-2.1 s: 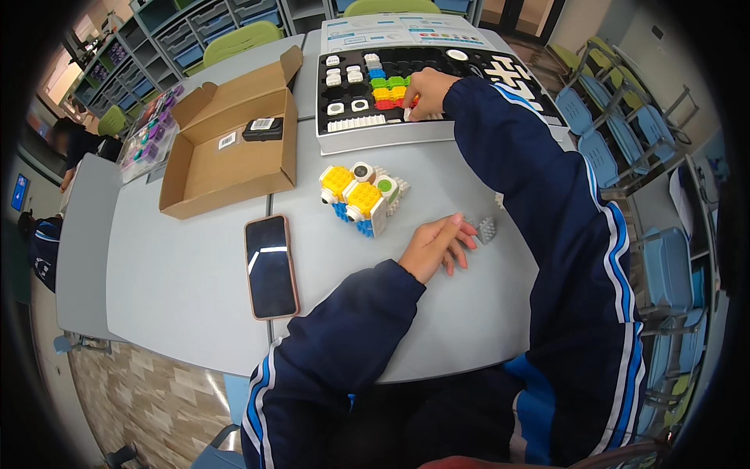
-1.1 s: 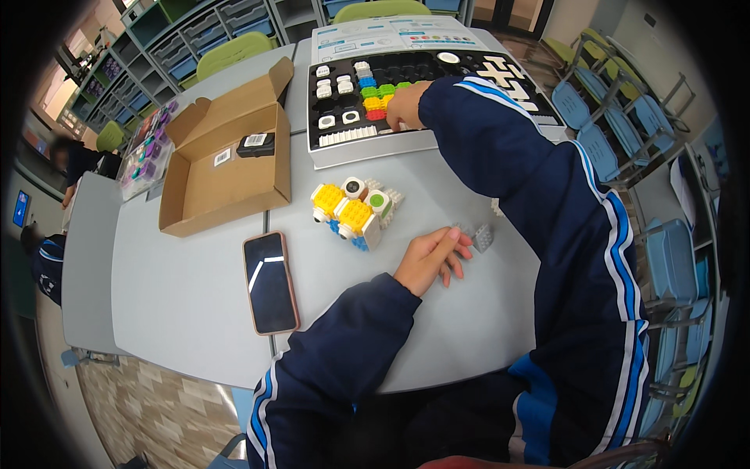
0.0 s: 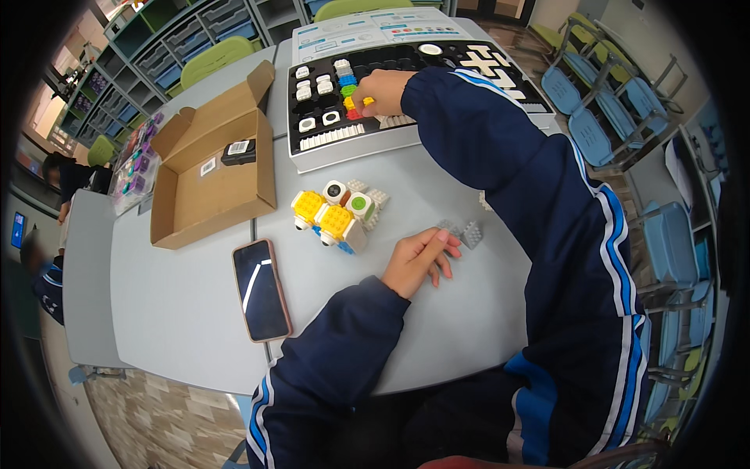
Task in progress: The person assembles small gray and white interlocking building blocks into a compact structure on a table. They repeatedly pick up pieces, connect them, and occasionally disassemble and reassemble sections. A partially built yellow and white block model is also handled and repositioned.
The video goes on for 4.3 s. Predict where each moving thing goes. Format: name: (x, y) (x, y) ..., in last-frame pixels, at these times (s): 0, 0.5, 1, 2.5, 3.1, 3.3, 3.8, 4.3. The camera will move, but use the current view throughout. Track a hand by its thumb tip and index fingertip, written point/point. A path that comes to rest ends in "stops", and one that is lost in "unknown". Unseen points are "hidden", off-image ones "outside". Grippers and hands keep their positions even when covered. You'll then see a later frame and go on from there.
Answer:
small white flat block piece: (384, 121) (376, 124) (372, 126) (368, 128) stops
right hand: (371, 114)/(365, 116) (384, 113)/(367, 123) (378, 110)/(347, 107) (390, 131)/(378, 129) (390, 134)/(379, 131) (389, 133)/(377, 132) (380, 125)/(370, 124) (380, 126)/(372, 128)

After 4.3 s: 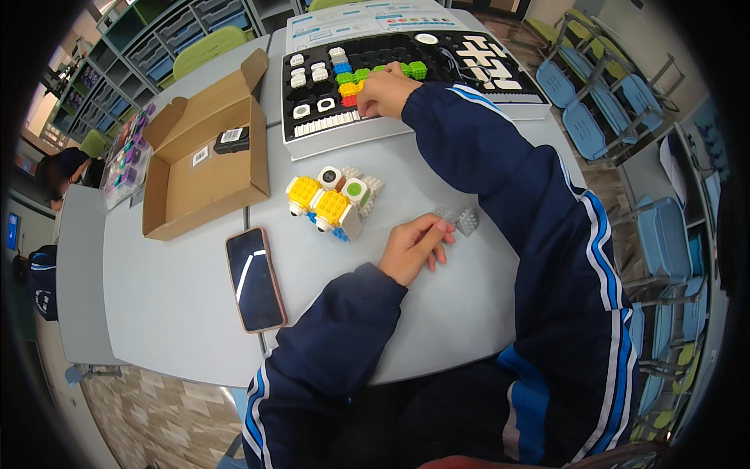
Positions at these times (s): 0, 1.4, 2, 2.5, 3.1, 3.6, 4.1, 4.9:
right hand: (374, 114)/(365, 116) (373, 111)/(365, 117) (368, 114)/(367, 109) (367, 110)/(361, 111) (379, 85)/(371, 82) (404, 86)/(414, 80) (387, 86)/(405, 78) (392, 107)/(394, 88)

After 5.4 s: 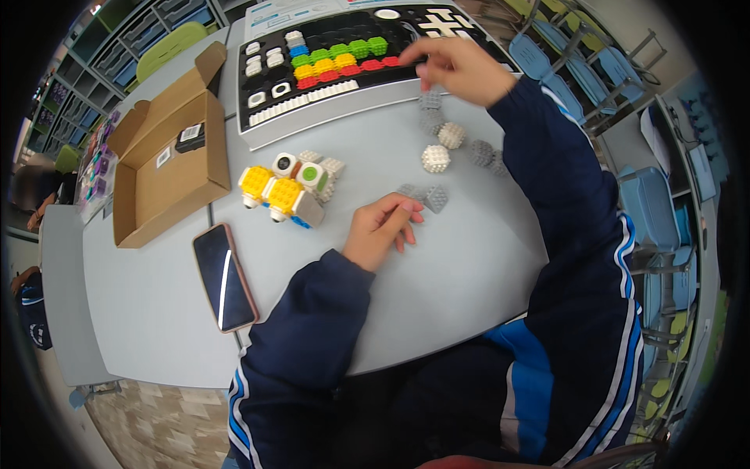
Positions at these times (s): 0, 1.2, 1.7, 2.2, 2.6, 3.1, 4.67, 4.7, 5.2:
gray studded wedge block: (436, 198) (444, 203) (452, 200) (453, 200) (455, 201) (451, 40) (402, 47) stops
gray studded wedge block: (411, 193) (402, 200) (403, 201) (403, 201) (404, 202) (403, 202) (410, 216) stops
left hand: (406, 205)/(419, 211) (397, 209)/(395, 193) (394, 207)/(392, 195) (392, 207)/(392, 196) (394, 208)/(394, 198) (395, 212)/(396, 199) (398, 228)/(403, 216) stops
right hand: (419, 75)/(402, 65) (446, 199)/(453, 192) (462, 198)/(464, 185) (472, 208)/(448, 204) (471, 206)/(455, 199) (463, 47)/(453, 34) (403, 43)/(387, 38) stops

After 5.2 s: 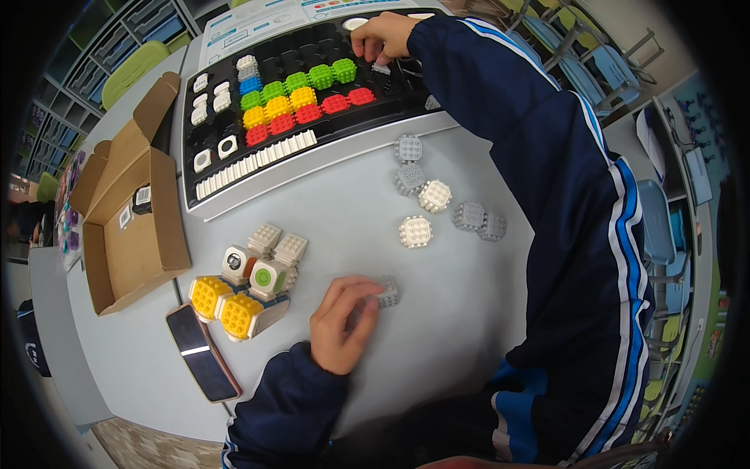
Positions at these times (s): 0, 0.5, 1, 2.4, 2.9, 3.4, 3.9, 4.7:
gray studded wedge block: (386, 293) (382, 290) (371, 270) (369, 36) (367, 50) (372, 53) (369, 53) hidden
left hand: (373, 304)/(378, 292) (361, 301)/(344, 273) (345, 301)/(320, 275) (367, 301)/(358, 277) (366, 301)/(363, 283) (367, 301)/(369, 290) (368, 296)/(370, 285) (362, 319)/(351, 312)
right hand: (382, 61)/(362, 55) (354, 117)/(340, 106) (387, 272)/(365, 255) (366, 39)/(368, 27) (359, 57)/(368, 47) (373, 48)/(367, 46) (381, 53)/(370, 50) (403, 116)/(371, 99)

